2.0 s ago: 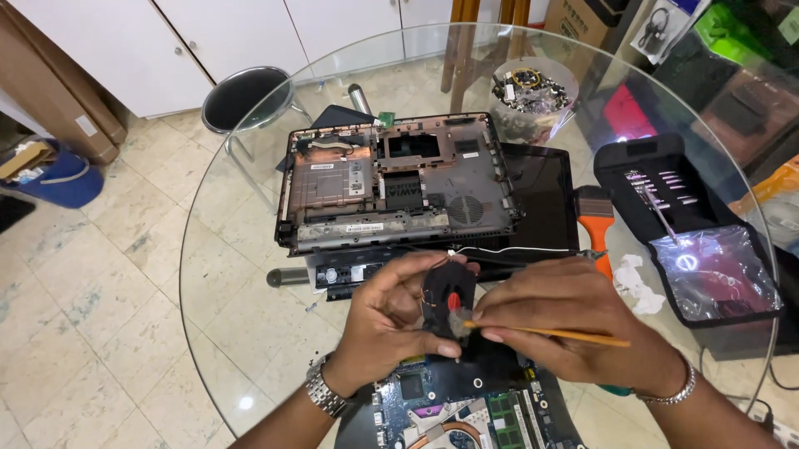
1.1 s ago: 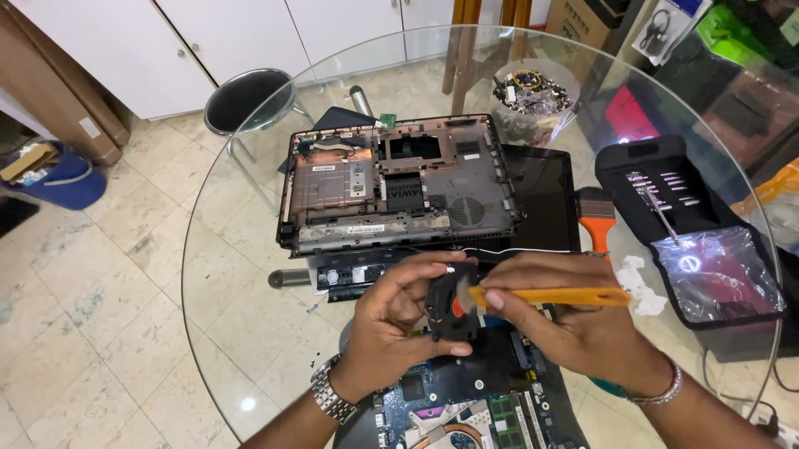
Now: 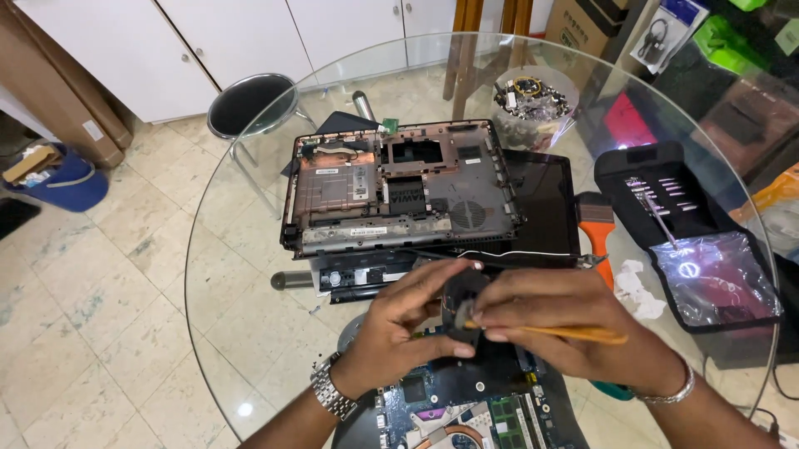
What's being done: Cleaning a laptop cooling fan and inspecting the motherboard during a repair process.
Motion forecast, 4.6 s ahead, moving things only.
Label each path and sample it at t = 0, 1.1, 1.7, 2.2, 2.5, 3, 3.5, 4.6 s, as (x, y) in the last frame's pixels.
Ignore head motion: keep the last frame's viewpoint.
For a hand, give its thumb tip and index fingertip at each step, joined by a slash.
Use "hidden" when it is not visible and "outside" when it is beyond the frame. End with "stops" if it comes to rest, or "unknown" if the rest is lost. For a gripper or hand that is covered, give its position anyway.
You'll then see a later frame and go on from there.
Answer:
black laptop cooling fan: (462, 308) (441, 292) (433, 272) (462, 289) (469, 299) (471, 292) (464, 292) (455, 292)
small yellow-handled brush: (544, 331) (525, 306) (533, 285) (548, 283) (545, 301) (535, 301) (534, 317) (551, 299)
left hand: (469, 346)/(461, 258) (457, 320)/(454, 250) (431, 280)/(430, 240) (455, 315)/(457, 243) (469, 326)/(467, 253) (472, 325)/(466, 251) (460, 311)/(465, 253) (461, 316)/(463, 261)
right hand: (500, 323)/(477, 312) (481, 307)/(472, 300) (493, 272)/(483, 254) (487, 272)/(478, 258) (485, 295)/(474, 285) (480, 289)/(472, 273) (478, 291)/(469, 276) (485, 288)/(471, 273)

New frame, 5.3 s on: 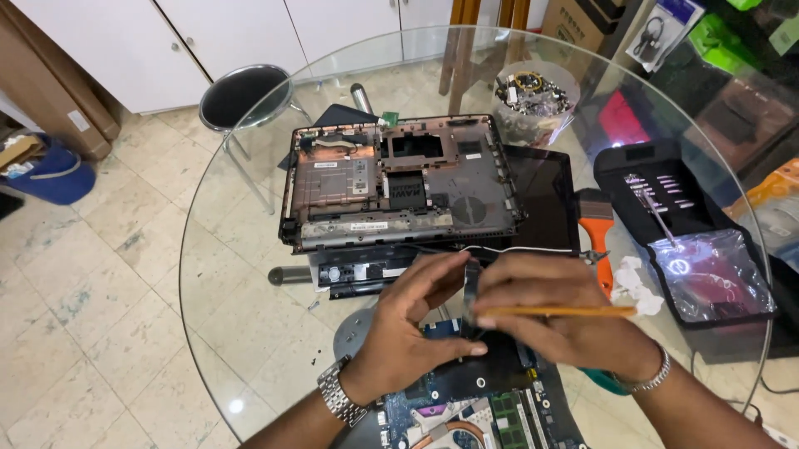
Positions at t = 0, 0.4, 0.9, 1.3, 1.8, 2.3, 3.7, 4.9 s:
black laptop cooling fan: (472, 299) (460, 303) (458, 288) (460, 299) (456, 292) (455, 303) (464, 295) (451, 287)
small yellow-handled brush: (551, 311) (550, 304) (556, 287) (549, 315) (522, 343) (521, 324) (543, 317) (502, 331)
left hand: (482, 347)/(466, 253) (486, 342)/(472, 261) (446, 299)/(467, 247) (473, 347)/(463, 242) (470, 328)/(466, 247) (467, 328)/(473, 257) (476, 336)/(463, 258) (467, 310)/(454, 250)
right hand: (487, 302)/(471, 290) (479, 307)/(466, 294) (485, 286)/(478, 275) (476, 307)/(470, 293) (466, 329)/(454, 312) (471, 310)/(462, 295) (483, 314)/(471, 301) (470, 305)/(463, 297)

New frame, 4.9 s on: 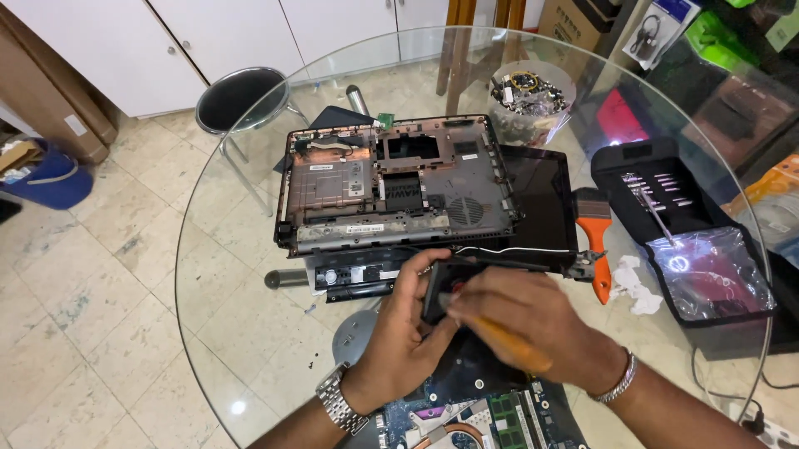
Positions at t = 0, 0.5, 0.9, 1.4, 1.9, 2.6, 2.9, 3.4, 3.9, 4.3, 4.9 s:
black laptop cooling fan: (447, 289) (459, 292) (466, 297) (470, 299) (476, 305) (477, 304) (475, 301) (475, 307) (466, 305) (460, 288) (467, 299)
small yellow-handled brush: (498, 334) (541, 292) (539, 274) (534, 295) (543, 289) (537, 294) (540, 280) (541, 301) (554, 300) (541, 294) (546, 305)
left hand: (464, 313)/(449, 252) (449, 303)/(453, 267) (469, 322)/(471, 258) (476, 329)/(474, 269) (476, 338)/(473, 278) (484, 337)/(475, 262) (481, 334)/(474, 259) (484, 340)/(478, 269) (467, 332)/(465, 257) (463, 326)/(461, 249) (457, 327)/(458, 253)
right hand: (466, 308)/(459, 300) (473, 287)/(482, 286) (481, 293)/(474, 284) (481, 307)/(472, 298) (488, 315)/(482, 308) (485, 303)/(479, 297) (486, 303)/(477, 293) (487, 307)/(483, 299) (482, 303)/(484, 294) (480, 307)/(477, 297) (483, 314)/(476, 304)

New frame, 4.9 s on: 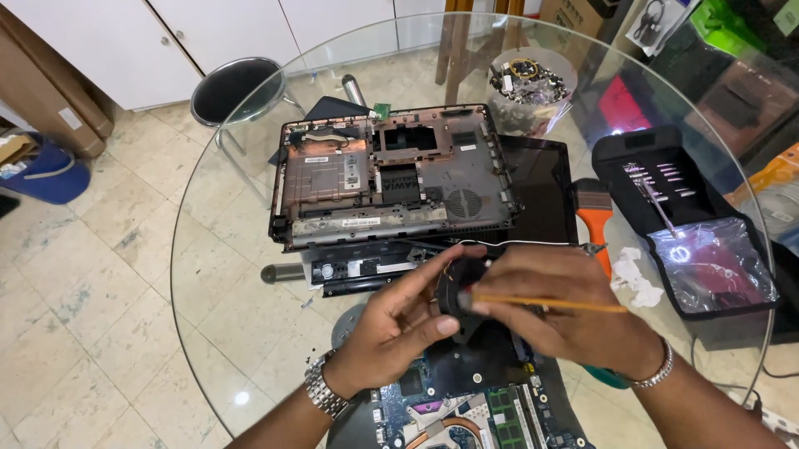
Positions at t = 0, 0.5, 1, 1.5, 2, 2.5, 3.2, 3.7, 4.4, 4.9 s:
black laptop cooling fan: (463, 297) (457, 291) (447, 281) (414, 263) (425, 314) (441, 304) (443, 304) (442, 300) (430, 289) (416, 277)
small yellow-handled brush: (543, 303) (540, 298) (535, 278) (541, 170) (565, 160) (551, 303) (513, 310) (511, 317) (506, 300) (518, 332)
left hand: (453, 326)/(455, 251) (456, 324)/(457, 244) (442, 317)/(434, 243) (381, 269)/(395, 215) (396, 270)/(459, 272) (411, 269)/(465, 261) (413, 281)/(460, 256) (410, 275)/(458, 250) (395, 275)/(439, 237) (375, 266)/(421, 234)
right hand: (479, 313)/(472, 303) (474, 312)/(467, 301) (476, 293)/(471, 280) (526, 213)/(544, 212) (546, 192)/(569, 201) (480, 301)/(483, 289) (462, 308)/(453, 297) (450, 303)/(447, 290) (456, 298)/(455, 284) (454, 330)/(454, 328)

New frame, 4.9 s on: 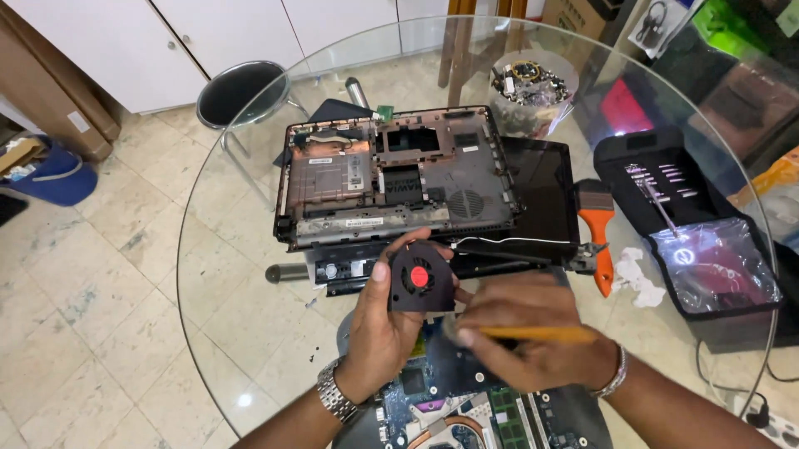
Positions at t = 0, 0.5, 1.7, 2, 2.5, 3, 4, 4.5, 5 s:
black laptop cooling fan: (421, 278) (425, 267) (433, 274) (433, 277) (431, 278) (435, 284) (437, 280) (431, 279) (431, 277)
small yellow-handled brush: (522, 333) (529, 337) (529, 321) (537, 309) (534, 304) (543, 296) (537, 280) (537, 292) (537, 305)
left hand: (380, 266)/(426, 236) (405, 276)/(409, 244) (460, 316)/(437, 229) (460, 320)/(437, 231) stops
right hand: (458, 330)/(458, 328) (465, 308)/(464, 293) (477, 315)/(470, 298) (479, 312)/(473, 299) (478, 312)/(477, 294) (484, 304)/(485, 285) (481, 290)/(485, 270) (480, 309)/(483, 288) (480, 310)/(481, 291)

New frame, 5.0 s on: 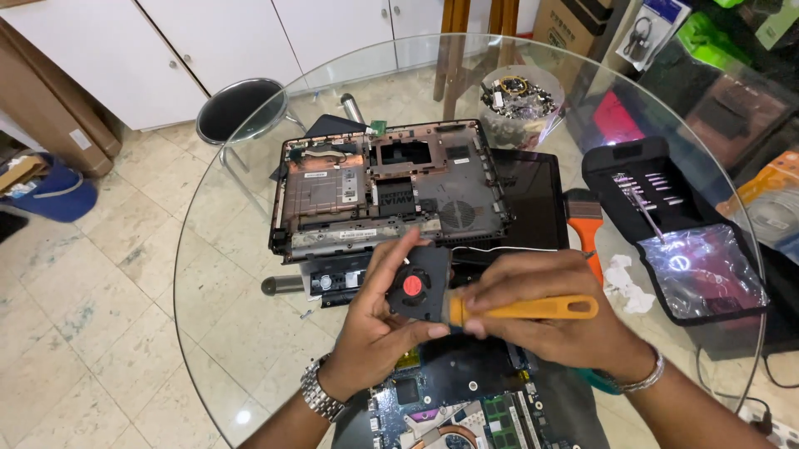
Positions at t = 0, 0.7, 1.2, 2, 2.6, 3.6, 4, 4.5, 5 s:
black laptop cooling fan: (418, 284) (415, 282) (380, 262) (389, 266) (413, 283) (432, 301) (441, 310) (446, 317) (448, 292)
small yellow-handled brush: (518, 308) (560, 243) (539, 260) (521, 238) (523, 235) (558, 222) (567, 225) stops
left hand: (448, 330)/(420, 235) (432, 323)/(413, 236) (405, 306)/(370, 215) (428, 297)/(382, 226) (445, 313)/(407, 243) (463, 344)/(425, 262) (472, 355)/(436, 271) (474, 354)/(440, 279) (443, 311)/(427, 265)
right hand: (464, 315)/(464, 296) (502, 234)/(505, 232) (490, 249)/(491, 240) (493, 234)/(489, 211) (517, 233)/(499, 210) (582, 216)/(544, 208) (569, 191)/(558, 182) (465, 313)/(456, 271) (472, 284)/(471, 249)

